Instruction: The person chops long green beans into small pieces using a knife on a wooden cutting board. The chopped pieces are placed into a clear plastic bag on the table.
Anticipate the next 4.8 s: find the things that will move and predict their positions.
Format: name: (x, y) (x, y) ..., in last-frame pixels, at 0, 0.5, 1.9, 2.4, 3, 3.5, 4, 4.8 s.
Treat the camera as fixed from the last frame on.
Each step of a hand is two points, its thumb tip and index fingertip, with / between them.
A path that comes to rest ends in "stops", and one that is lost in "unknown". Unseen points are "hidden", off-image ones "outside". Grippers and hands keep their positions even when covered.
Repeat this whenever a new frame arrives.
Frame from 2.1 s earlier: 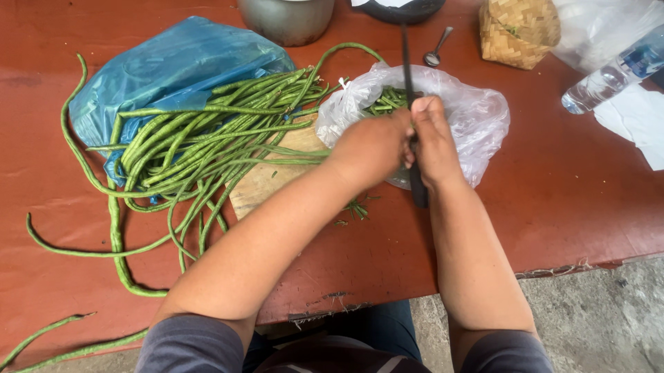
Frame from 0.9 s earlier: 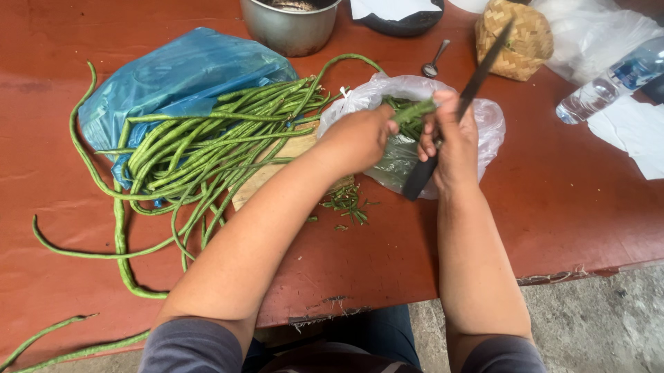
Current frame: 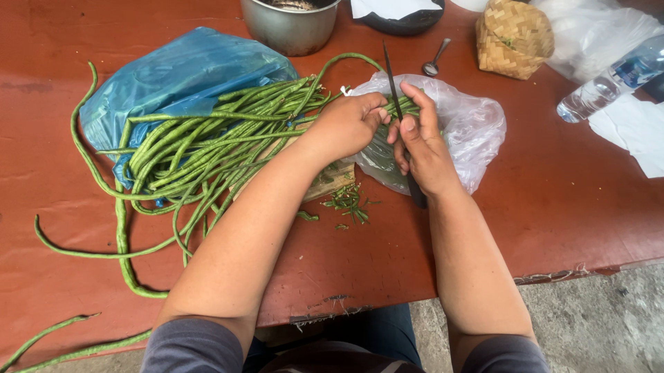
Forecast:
black-handled knife: (402, 122) (406, 121) (451, 109) (396, 123) (407, 117) (426, 116) (423, 121) (405, 119)
small bunch of green beans: (381, 113) (387, 116) (392, 117) (384, 115) (378, 139) (383, 132) (391, 112) (381, 134)
left hand: (381, 113)/(384, 113) (388, 121)/(393, 120) (386, 122)/(388, 126) (386, 115)/(383, 121) (401, 127)/(396, 135) (398, 124)/(391, 91) (384, 118)/(384, 122) (394, 131)/(389, 133)
right hand: (408, 120)/(405, 86) (413, 115)/(408, 105) (468, 102)/(432, 97) (406, 121)/(398, 92) (414, 109)/(413, 115) (404, 120)/(402, 123) (436, 113)/(420, 84) (417, 113)/(409, 120)

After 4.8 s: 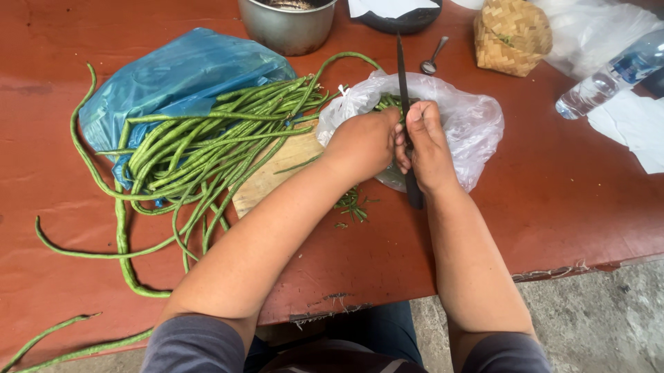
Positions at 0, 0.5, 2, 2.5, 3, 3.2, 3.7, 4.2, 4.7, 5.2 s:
black-handled knife: (406, 117) (440, 109) (416, 111) (436, 113) (459, 107) (426, 118) (402, 125) (436, 111) (460, 102) (467, 100)
small bunch of green beans: (382, 133) (389, 127) (397, 123) (400, 127) (405, 119) (394, 114) (392, 125) (395, 122) (408, 122) (404, 116)
left hand: (394, 129)/(390, 131) (404, 122)/(396, 86) (400, 132)/(400, 136) (403, 128)/(404, 142) (388, 131)/(392, 141) (381, 122)/(382, 134) (391, 126)/(389, 138) (397, 123)/(396, 97) (400, 117)/(395, 137) (405, 130)/(398, 115)
right hand: (417, 110)/(409, 118) (429, 104)/(417, 105) (426, 108)/(418, 112) (411, 120)/(411, 124) (438, 102)/(435, 101) (443, 113)/(418, 87) (410, 117)/(402, 120) (434, 102)/(421, 100) (422, 112)/(426, 118) (427, 109)/(432, 113)

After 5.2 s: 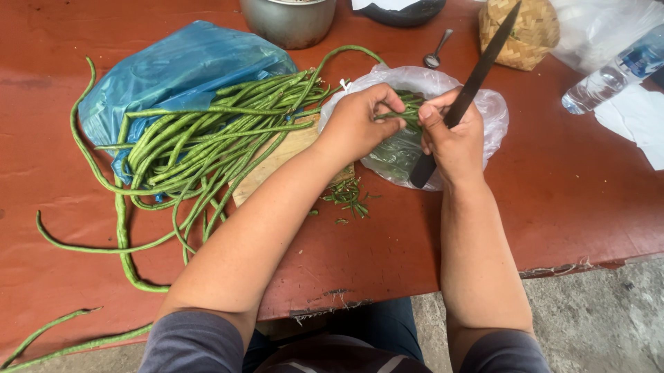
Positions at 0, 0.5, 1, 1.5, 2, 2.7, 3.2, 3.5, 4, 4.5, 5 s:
black-handled knife: (466, 96) (471, 94) (476, 94) (470, 94) (477, 94) (417, 109) (414, 110) (412, 108) (419, 106) (449, 103) (446, 102)
small bunch of green beans: (403, 113) (409, 105) (410, 104) (410, 99) (412, 99) (404, 100) (405, 107) (405, 110) (412, 127) (405, 117) (397, 107)
left hand: (404, 127)/(397, 112) (402, 112)/(398, 109) (398, 111)/(395, 103) (397, 107)/(395, 104) (399, 108)/(396, 99) (391, 103)/(389, 98) (398, 112)/(397, 107) (400, 116)/(398, 111) (419, 132)/(414, 129) (362, 176)/(363, 171) (395, 113)/(394, 99)
right hand: (425, 106)/(431, 110) (428, 103)/(428, 103) (424, 104)/(427, 99) (421, 107)/(421, 104) (426, 105)/(430, 97) (436, 106)/(418, 73) (428, 108)/(414, 101) (430, 105)/(413, 109) (433, 99)/(419, 110) (465, 85)/(441, 86) (410, 111)/(410, 119)

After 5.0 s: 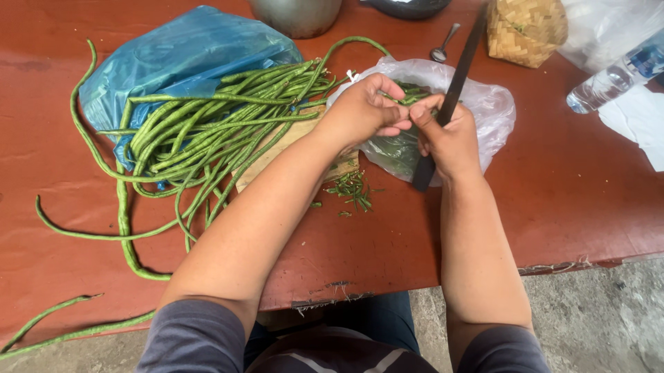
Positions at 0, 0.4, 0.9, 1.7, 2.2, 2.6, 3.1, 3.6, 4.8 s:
black-handled knife: (452, 97) (471, 92) (419, 102) (457, 105) (452, 106) (456, 106) (454, 108) (455, 115) (458, 117)
left hand: (400, 108)/(399, 94) (395, 102)/(390, 85) (409, 110)/(400, 90) (320, 151)/(327, 142) (368, 190)/(374, 171) (323, 189)/(310, 147) (365, 221)/(375, 181) (346, 176)/(348, 172) (268, 122)/(265, 107)
right hand: (415, 106)/(416, 114) (494, 89)/(450, 77) (433, 97)/(420, 104) (485, 84)/(442, 91) (479, 84)/(437, 95) (487, 83)/(441, 91) (493, 86)/(437, 89) (473, 87)/(433, 93) (471, 90)/(433, 98)

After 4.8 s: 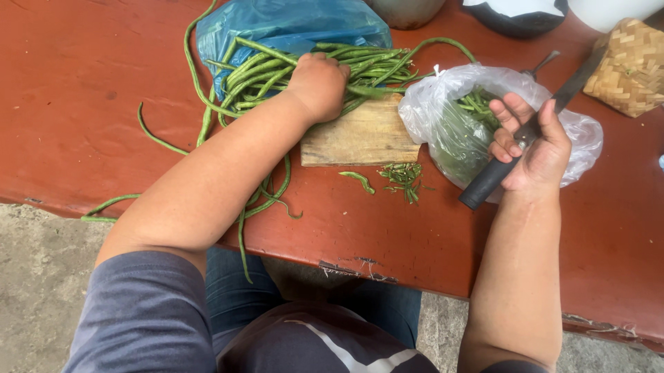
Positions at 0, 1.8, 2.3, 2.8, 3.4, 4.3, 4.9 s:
black-handled knife: (534, 126) (543, 123) (536, 122) (520, 127) (493, 111) (479, 116) (476, 108)
bunch of whole long green beans: (301, 88) hidden hidden (195, 111) (258, 125) stops
right hand: (558, 101)/(512, 102) (558, 103)/(521, 110) (551, 102)/(514, 110) (523, 111)/(484, 114) (449, 118)/(446, 113) (426, 127)/(434, 121) (423, 125)/(434, 116)

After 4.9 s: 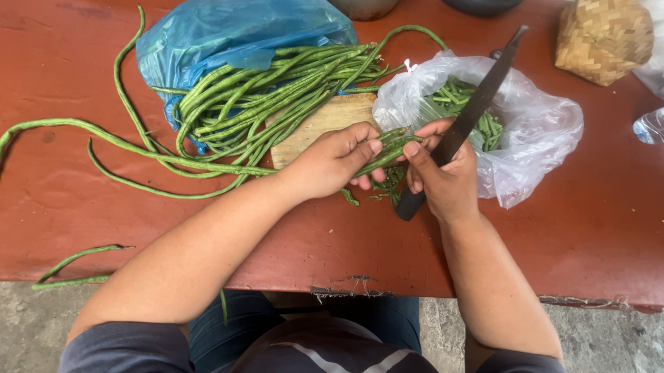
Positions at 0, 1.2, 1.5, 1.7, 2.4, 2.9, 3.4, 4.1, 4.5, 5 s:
black-handled knife: (464, 123) (404, 144) (399, 148) (400, 147) (399, 152) (416, 146) (422, 145) (422, 141) (436, 145) (446, 144)
bunch of whole long green beans: (233, 170) (229, 171) (226, 172) (229, 173) (236, 173) (243, 175) (229, 175) (239, 177) (245, 176) (255, 172)
left hand: (378, 145)/(382, 155) (378, 143)/(373, 142) (376, 146)/(372, 147) (379, 148)/(379, 147) (383, 176)/(385, 169) (397, 202)/(402, 189) (371, 148)/(370, 113) (409, 315)/(425, 297) outside outside
right hand: (410, 145)/(421, 133) (414, 142)/(393, 108) (410, 141)/(384, 122) (411, 138)/(385, 140) (406, 137)/(390, 156) (419, 129)/(407, 147) (427, 127)/(406, 120) (396, 148)/(396, 147) (410, 153)/(408, 151) (421, 153)/(421, 152)

